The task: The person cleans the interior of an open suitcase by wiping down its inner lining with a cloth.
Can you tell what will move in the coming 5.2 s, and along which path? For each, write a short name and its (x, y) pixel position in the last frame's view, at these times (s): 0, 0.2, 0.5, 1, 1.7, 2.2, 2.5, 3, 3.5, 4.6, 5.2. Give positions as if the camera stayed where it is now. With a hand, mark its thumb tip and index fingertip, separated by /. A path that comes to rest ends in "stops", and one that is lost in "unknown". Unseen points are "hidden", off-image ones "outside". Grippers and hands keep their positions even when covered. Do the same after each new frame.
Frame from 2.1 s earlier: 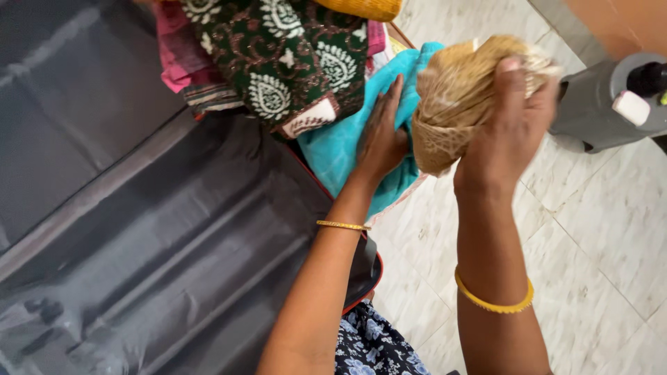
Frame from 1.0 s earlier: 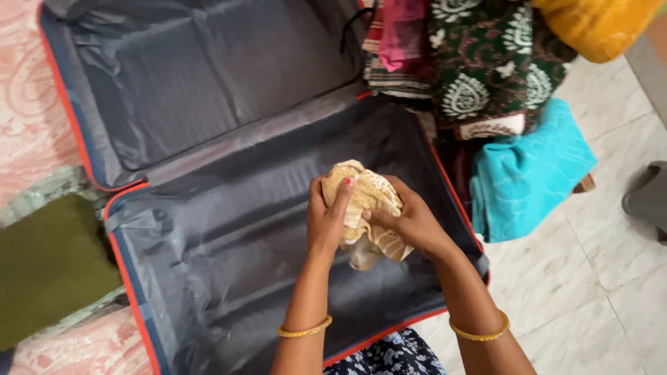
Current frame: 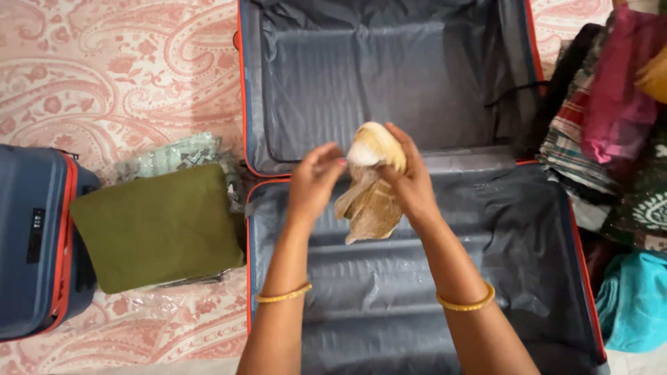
beige patterned wiping cloth: (373, 182) (362, 160) (313, 141) (278, 133) (256, 71) (260, 109) (255, 55) (261, 2) (281, 2) (370, 1) (472, 10)
left hand: (342, 163)/(336, 144) (292, 155)/(284, 136) (265, 149)/(265, 123) (249, 142)/(238, 111) (251, 140)/(234, 108) (246, 118)/(243, 112) (264, 117)/(244, 104) (257, 117)/(241, 88) (272, 45)/(259, 17) (277, 34)/outside (281, 32)/outside
right hand: (376, 171)/(385, 127) (368, 146)/(375, 108) (313, 124)/(310, 93) (281, 135)/(275, 103) (255, 76)/(254, 54) (262, 126)/(253, 107) (258, 69)/(250, 45) (258, 15)/(247, 3) (277, 18)/outside (382, 17)/outside (487, 24)/(483, 1)

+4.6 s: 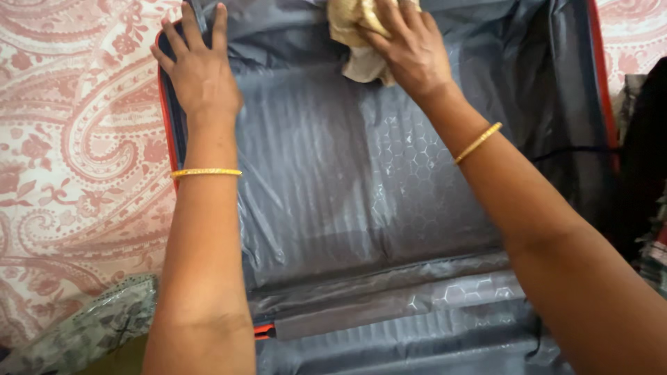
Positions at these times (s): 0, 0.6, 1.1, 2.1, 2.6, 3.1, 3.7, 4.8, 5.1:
beige patterned wiping cloth: (365, 29) (511, 30) (488, 11) (530, 25) (523, 79) (490, 120) (501, 158) (443, 175) (415, 170)
left hand: (218, 84)/(217, 3) (225, 81)/outside (367, 20)/outside (427, 64)/(478, 8) (415, 125)/(442, 79) (439, 183)/(435, 133) (446, 202)/(445, 152) (354, 214)/(356, 178) (361, 220)/(374, 183)
right hand: (384, 53)/(363, 24) (533, 52)/(530, 18) (467, 45)/outside (526, 36)/(535, 2) (510, 92)/(515, 76) (482, 137)/(483, 113) (488, 168)/(496, 155) (456, 182)/(466, 157) (401, 200)/(420, 157)

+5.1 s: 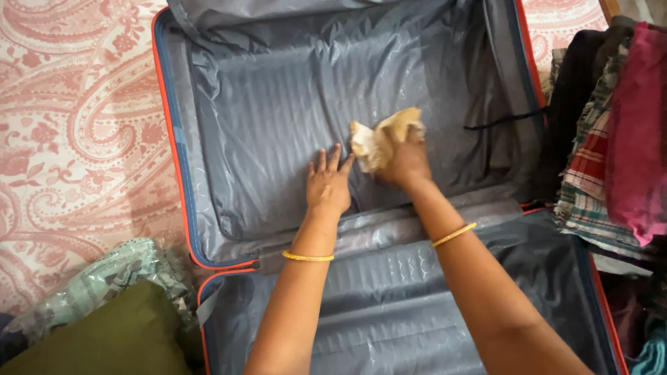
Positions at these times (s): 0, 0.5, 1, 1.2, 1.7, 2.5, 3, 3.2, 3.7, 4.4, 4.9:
beige patterned wiping cloth: (386, 139) (356, 166) (380, 128) (366, 127) (417, 101) (330, 118) (413, 68) (349, 75) (347, 64) (250, 60) (241, 129)
left hand: (340, 186)/(350, 153) (359, 170)/(343, 132) (364, 155)/(341, 115) (360, 128)/(348, 114) (338, 148)/(316, 124) (311, 186)/(284, 144) (309, 185)/(284, 143) (306, 181)/(282, 143) (307, 121)/(288, 81) (223, 137)/(211, 127) (216, 133)/(204, 104)
right hand: (376, 167)/(389, 127) (362, 178)/(354, 134) (390, 139)/(389, 96) (378, 144)/(372, 95) (419, 112)/(431, 89) (335, 120)/(339, 96) (404, 76)/(422, 52) (357, 83)/(354, 59) (349, 86)/(352, 49) (249, 81)/(245, 46) (243, 138)/(224, 122)

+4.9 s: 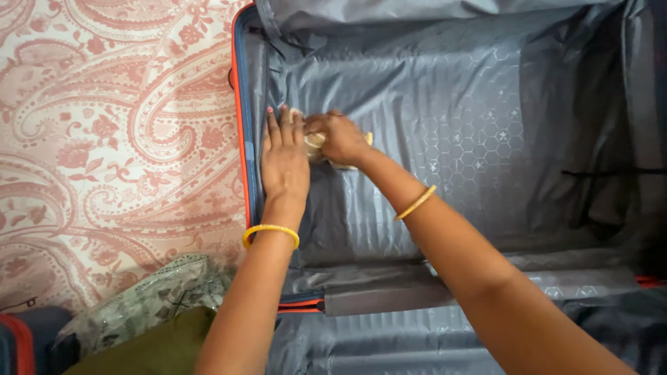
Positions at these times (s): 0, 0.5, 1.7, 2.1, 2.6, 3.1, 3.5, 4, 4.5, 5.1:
beige patterned wiping cloth: (318, 141) (319, 174) (330, 250) (337, 248) (358, 249) (401, 245) (504, 208) (555, 221) (402, 195) (455, 187)
left hand: (295, 144)/(288, 113) (290, 160)/(283, 141) (299, 222)/(285, 210) (309, 234)/(303, 228) (319, 237)/(318, 235) (375, 249)/(367, 243) (366, 249)/(356, 235) (362, 255)/(357, 238) (386, 233)/(374, 188) (428, 220)/(437, 178)
right hand: (318, 151)/(302, 132) (326, 192)/(302, 172) (342, 256)/(313, 256) (344, 253)/(318, 257) (377, 253)/(344, 256) (422, 245)/(391, 253) (453, 218)/(459, 200) (538, 200)/(542, 201) (409, 230)/(390, 202) (455, 202)/(447, 190)

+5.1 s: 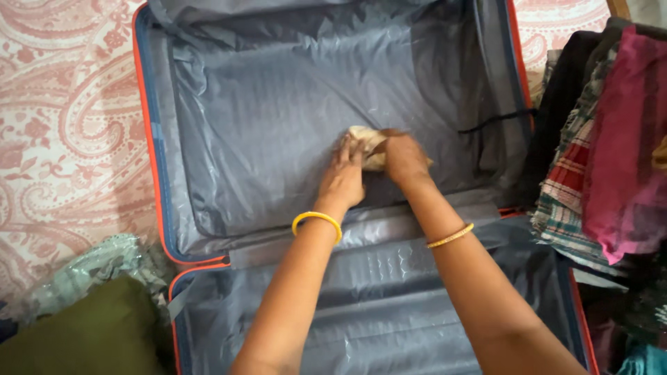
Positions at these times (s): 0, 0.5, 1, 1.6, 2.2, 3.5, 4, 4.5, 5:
beige patterned wiping cloth: (375, 148) (389, 121) (379, 120) (378, 121) (385, 104) (376, 55) (435, 33) (355, 58) (316, 74)
left hand: (354, 183)/(359, 142) (347, 175)/(346, 135) (348, 170)/(346, 131) (362, 182)/(351, 129) (359, 140)/(352, 96) (365, 152)/(351, 99) (359, 154)/(346, 105) (327, 173)/(292, 123) (312, 144)/(281, 93)
right hand: (377, 162)/(369, 152) (392, 144)/(380, 126) (389, 146)/(375, 127) (381, 148)/(360, 128) (385, 133)/(368, 108) (384, 80)/(366, 61) (429, 71)/(432, 30) (344, 78)/(326, 47) (315, 102)/(297, 81)

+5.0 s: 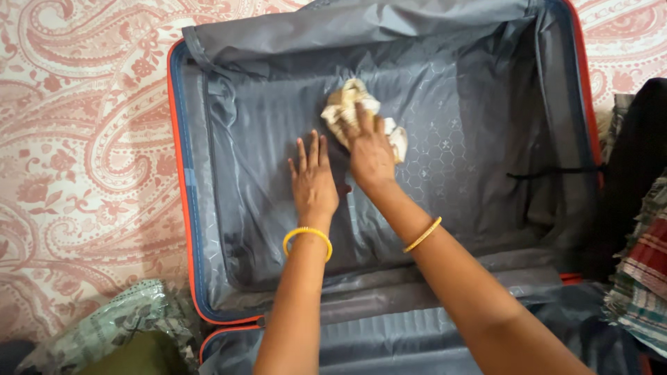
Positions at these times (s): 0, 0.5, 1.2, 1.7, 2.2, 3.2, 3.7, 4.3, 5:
beige patterned wiping cloth: (357, 117) (348, 124) (329, 105) (286, 112) (295, 141) (325, 254) (328, 268) (356, 261) (413, 258)
left hand: (348, 188)/(320, 135) (331, 195)/(302, 140) (297, 200)/(254, 155) (287, 189)/(247, 150) (261, 179)/(256, 144) (257, 209)/(258, 198) (272, 245)/(272, 242) (320, 260)/(316, 260) (319, 267)/(305, 281)
right hand: (354, 146)/(336, 123) (341, 152)/(328, 123) (307, 133)/(305, 100) (287, 145)/(264, 126) (294, 169)/(277, 156) (335, 268)/(319, 275) (341, 267)/(306, 276) (361, 273)/(339, 269) (403, 287)/(402, 259)

